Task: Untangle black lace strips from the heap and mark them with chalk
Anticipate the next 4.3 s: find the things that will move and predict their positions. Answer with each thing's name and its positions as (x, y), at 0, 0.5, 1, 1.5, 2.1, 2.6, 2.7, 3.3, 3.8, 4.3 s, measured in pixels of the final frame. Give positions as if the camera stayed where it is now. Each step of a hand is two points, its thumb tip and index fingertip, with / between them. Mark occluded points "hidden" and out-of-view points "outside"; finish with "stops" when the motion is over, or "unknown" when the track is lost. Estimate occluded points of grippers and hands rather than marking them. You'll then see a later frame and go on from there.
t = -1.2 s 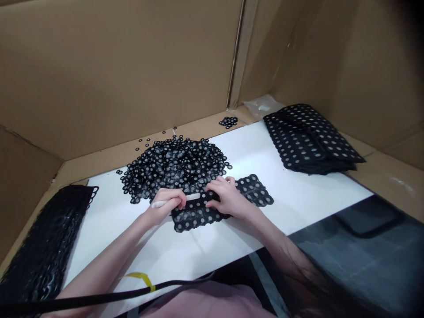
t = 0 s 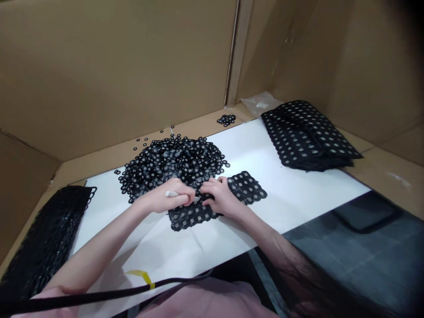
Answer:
white pen-shaped marker: (181, 194) (189, 185) (189, 183) (182, 185) (185, 187) (179, 193) (178, 197) (169, 201) (176, 202) (182, 195)
left hand: (188, 196)/(184, 207) (193, 188)/(187, 196) (192, 187)/(187, 193) (186, 186)/(183, 196) (188, 189)/(185, 198) (183, 193)/(182, 203) (181, 195)/(182, 206) (175, 199)/(174, 212) (182, 201)/(181, 212) (189, 198)/(184, 209)
right hand: (205, 200)/(207, 200) (206, 201)/(204, 199) (207, 200)/(206, 199) (206, 200)/(208, 199) (206, 200)/(208, 199) (203, 202)/(205, 196) (202, 205)/(204, 194) (202, 208)/(201, 195) stops

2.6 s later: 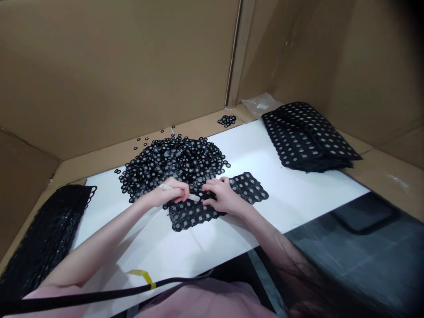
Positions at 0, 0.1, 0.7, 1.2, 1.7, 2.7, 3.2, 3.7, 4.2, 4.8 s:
white pen-shaped marker: (180, 193) (179, 196) (170, 200) (178, 201) (183, 195) (183, 197) (179, 204) (178, 205) (177, 206) (175, 210)
left hand: (184, 192)/(183, 203) (183, 194)/(184, 205) (176, 199)/(175, 211) (183, 200)/(182, 212) (190, 198)/(185, 208) (189, 199)/(185, 211) (188, 208)/(188, 214) (189, 207)/(186, 216) (187, 207)/(183, 218) (186, 211)/(182, 222)
right hand: (204, 202)/(206, 196) (203, 205)/(205, 194) (203, 208)/(202, 195) (203, 207)/(199, 193) (204, 208)/(199, 194) (204, 208)/(200, 195) (204, 207)/(200, 196) (201, 218)/(199, 194) (203, 215)/(198, 192) (204, 215)/(198, 189)

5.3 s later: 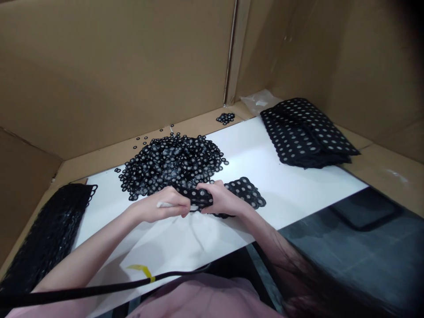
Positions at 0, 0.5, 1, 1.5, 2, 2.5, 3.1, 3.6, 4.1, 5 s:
white pen-shaped marker: (177, 206) (178, 202) (170, 213) (158, 196) (158, 192) (160, 184) (165, 182) (155, 187) (158, 192) (165, 194)
left hand: (189, 209)/(183, 219) (187, 205)/(181, 215) (179, 212)/(177, 224) (164, 193)/(165, 203) (166, 188)/(167, 198) (168, 182)/(166, 193) (173, 182)/(170, 193) (162, 185)/(162, 196) (168, 190)/(167, 201) (175, 192)/(170, 205)
right hand: (203, 212)/(195, 190) (201, 212)/(195, 187) (198, 213)/(192, 186) (189, 185)/(193, 180) (190, 183)/(190, 182) (191, 184)/(191, 185) (190, 184)/(190, 185) (187, 193)/(192, 186) (187, 193)/(192, 187) (190, 193)/(195, 188)

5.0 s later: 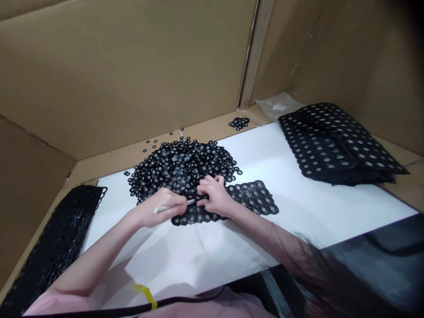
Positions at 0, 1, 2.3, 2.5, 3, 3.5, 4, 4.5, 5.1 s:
white pen-shaped marker: (174, 206) (171, 199) (169, 210) (169, 214) (169, 225) (169, 223) (171, 223) (174, 221) (164, 229)
left hand: (185, 205)/(179, 218) (182, 199)/(184, 204) (192, 203)/(184, 217) (192, 206)/(185, 220) (188, 213)/(185, 222) (189, 211)/(187, 221) (191, 210)/(186, 221) (195, 210)/(188, 221) (185, 217)/(185, 227)
right hand: (199, 202)/(205, 198) (199, 203)/(206, 198) (200, 205)/(206, 199) (201, 205)/(206, 201) (201, 204)/(207, 199) (201, 204)/(207, 199) (202, 204)/(207, 199) (201, 204)/(206, 200) (200, 214)/(200, 201)

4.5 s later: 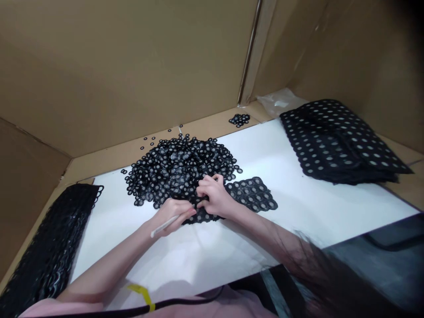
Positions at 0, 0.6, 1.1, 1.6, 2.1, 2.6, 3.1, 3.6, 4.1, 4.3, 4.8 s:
white pen-shaped marker: (172, 221) (163, 229) (167, 233) (168, 235) (169, 232) (169, 234) (168, 242) (164, 244) (168, 239) (169, 235) (168, 234)
left hand: (194, 210)/(187, 221) (184, 217)/(184, 227) (188, 221)/(187, 229) (190, 222)/(187, 230) (193, 220)/(183, 231) (189, 222)/(187, 230) (187, 229)/(188, 236) (188, 231)/(187, 239) (190, 227)/(182, 239) (192, 227)/(182, 240) (191, 227)/(184, 242)
right hand: (200, 203)/(205, 199) (199, 213)/(200, 200) (201, 214)/(197, 201) (202, 214)/(199, 202) (202, 214)/(200, 206) (200, 222)/(196, 203) (201, 220)/(195, 205) (202, 220)/(194, 208) (202, 221)/(194, 211) stops

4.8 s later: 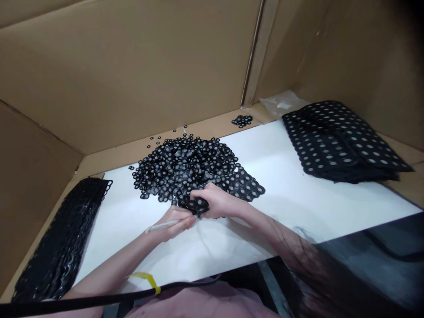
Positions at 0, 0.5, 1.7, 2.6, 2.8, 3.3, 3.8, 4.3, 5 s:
white pen-shaped marker: (171, 223) (145, 214) (160, 201) (157, 200) (152, 208) (158, 212) (158, 216) stops
left hand: (193, 217)/(186, 232) (165, 206)/(162, 224) (180, 190)/(175, 204) (174, 192)/(173, 206) (171, 197)/(171, 211) (174, 203)/(176, 215) (177, 205)/(176, 216) (180, 205)/(175, 218) (175, 206)/(177, 217)
right hand: (202, 215)/(195, 204) (195, 220)/(186, 196) (188, 190)/(191, 192) (185, 198)/(188, 191) (186, 199)/(190, 194) (192, 198)/(192, 195) (193, 198)/(193, 196) (195, 199)/(193, 199) (187, 208)/(193, 198)

